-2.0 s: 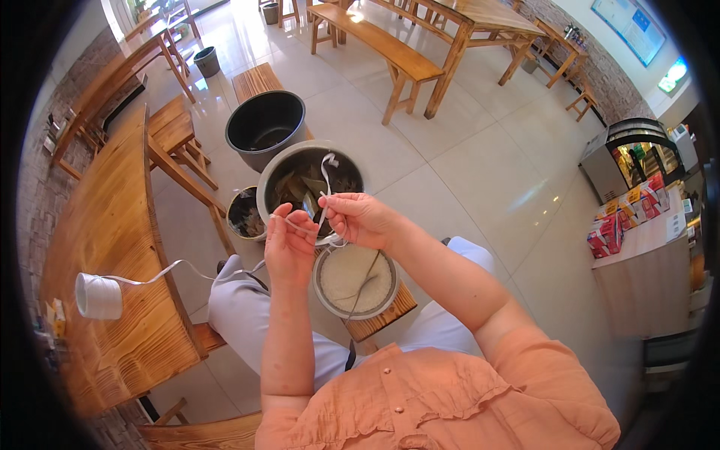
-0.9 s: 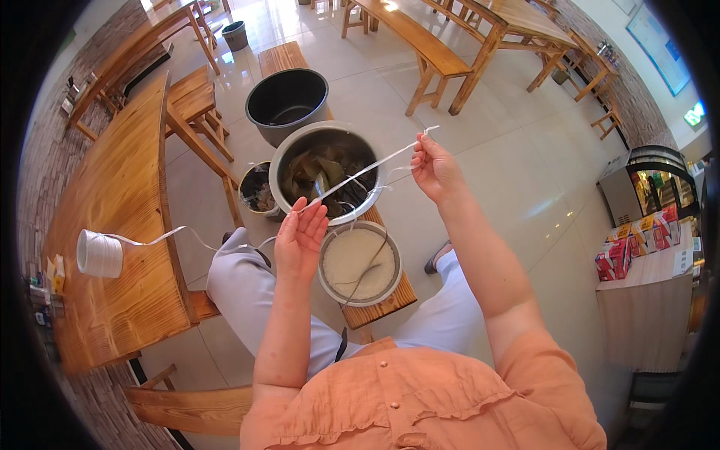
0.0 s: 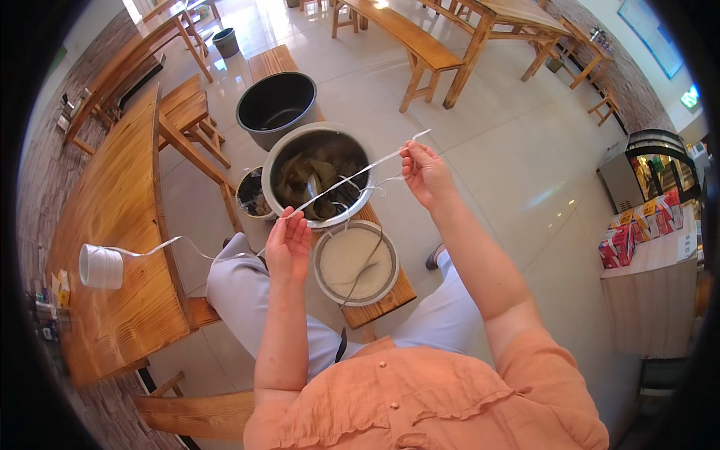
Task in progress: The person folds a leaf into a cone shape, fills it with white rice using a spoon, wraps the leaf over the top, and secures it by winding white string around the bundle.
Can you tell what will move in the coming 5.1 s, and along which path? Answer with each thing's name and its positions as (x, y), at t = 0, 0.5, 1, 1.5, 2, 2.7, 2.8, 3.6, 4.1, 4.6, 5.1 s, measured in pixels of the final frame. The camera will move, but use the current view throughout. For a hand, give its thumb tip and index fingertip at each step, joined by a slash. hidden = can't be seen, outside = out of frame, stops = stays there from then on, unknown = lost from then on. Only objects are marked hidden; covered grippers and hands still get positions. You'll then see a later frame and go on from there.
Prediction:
white string: (347, 180) (372, 188) (362, 204) (359, 208) (357, 207) (370, 197) (368, 197) (351, 213) (358, 204) (361, 211) (365, 220)
left hand: (280, 220)/(289, 210) (299, 221)/(288, 207) (353, 209)/(354, 203) (350, 212)/(350, 212) (354, 212)/(355, 213) (339, 230)/(343, 230) (330, 229)/(335, 226) (297, 201)/(302, 198) (351, 208)/(357, 206) (363, 214)/(366, 217) (370, 225)/(370, 231)
right hand: (411, 144)/(409, 146) (401, 150)/(399, 153) (363, 179)/(363, 185) (362, 186)/(360, 192) (360, 192)/(358, 197) (412, 152)/(408, 154) (417, 150)/(412, 153) (389, 187)/(379, 182) (362, 214)/(364, 180) (370, 213)/(368, 209) (380, 229)/(376, 223)

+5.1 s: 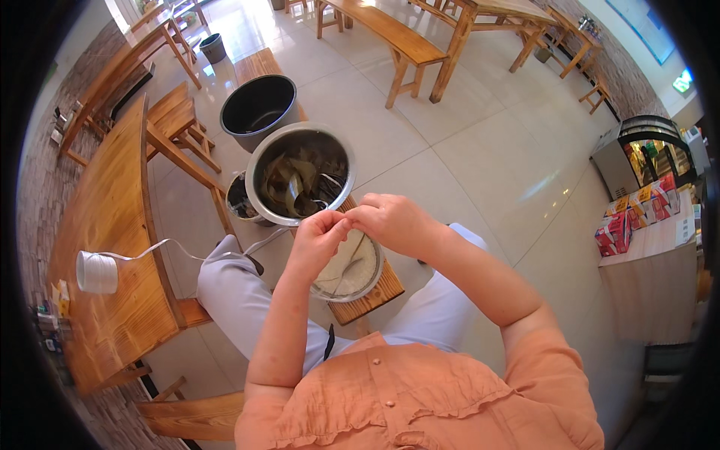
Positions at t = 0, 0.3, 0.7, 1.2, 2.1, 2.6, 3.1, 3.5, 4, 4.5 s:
white string: (343, 215) (355, 214) (351, 215) (353, 222) (345, 220) (347, 224) (345, 223) (353, 225) (356, 236) (316, 221)
left hand: (348, 220)/(349, 226) (348, 217)/(344, 218) (353, 219)/(349, 221) (352, 222)/(353, 225) (342, 220)/(340, 218) (346, 231)/(345, 228) (346, 227)/(346, 225) (346, 229)/(346, 231) (352, 235)/(350, 240) (296, 181)/(300, 179)
right hand: (358, 224)/(353, 218) (372, 205)/(371, 212) (361, 219)/(364, 215) (369, 230)/(365, 227) (353, 227)/(358, 223) (356, 225)/(359, 222) (356, 226)/(359, 225) (366, 217)/(369, 211) (386, 223)/(381, 222) (326, 230)/(329, 230)

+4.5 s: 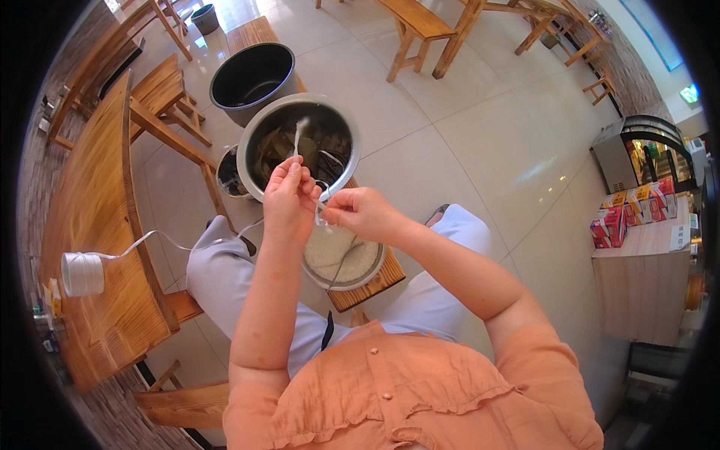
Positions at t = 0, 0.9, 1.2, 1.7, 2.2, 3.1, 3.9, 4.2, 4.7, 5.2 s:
white string: (315, 205) (274, 138) (267, 139) (291, 145) (291, 145) (291, 145) (291, 145) (291, 145) (291, 145) hidden
olive-green bamboo leaf: hidden (299, 153) (303, 161) (308, 162) (286, 163) (260, 210) (275, 198) (278, 203) (279, 220) (268, 198)
long olive-green bamboo leaf: hidden hidden hidden hidden hidden (295, 143) (315, 100) (325, 40) (286, 215) (298, 201)
left hand: (294, 161)/(298, 159) (249, 158)/(247, 149) (269, 164)/(274, 162) (291, 161)/(294, 156) (248, 161)/(247, 160) (227, 165)/(229, 155) (253, 159)/(254, 142) (248, 158)/(253, 145) (248, 159)/(252, 145) (247, 123)/(255, 104)
right hand: (327, 215)/(329, 214) (321, 138)/(307, 125) (318, 153)/(309, 145) (332, 180)/(333, 168) (352, 182)/(335, 171) (311, 153)/(307, 149) (332, 75)/(329, 69) outside (266, 184)/(257, 181) (279, 169)/(269, 170)

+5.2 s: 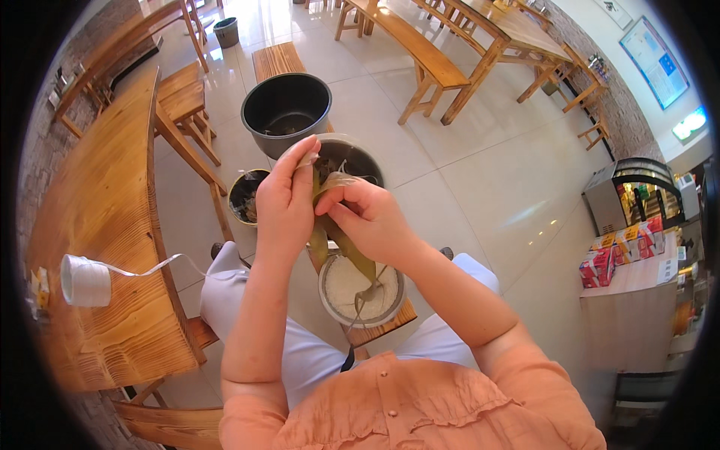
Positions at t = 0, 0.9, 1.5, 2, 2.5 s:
olive-green bamboo leaf: (318, 238) (366, 256) (373, 194) (392, 231) (371, 196)
long olive-green bamboo leaf: (349, 244) (394, 246) (398, 233) (402, 242) (377, 178)
left hand: (305, 159)/(312, 141) (355, 171)/(369, 163) (379, 129)/(388, 121) (378, 163)/(403, 162) (377, 122)/(387, 113)
right hand: (331, 211)/(322, 211) (390, 207)/(379, 204) (398, 202)/(386, 204) (404, 203)/(388, 189) (388, 212)/(388, 201)

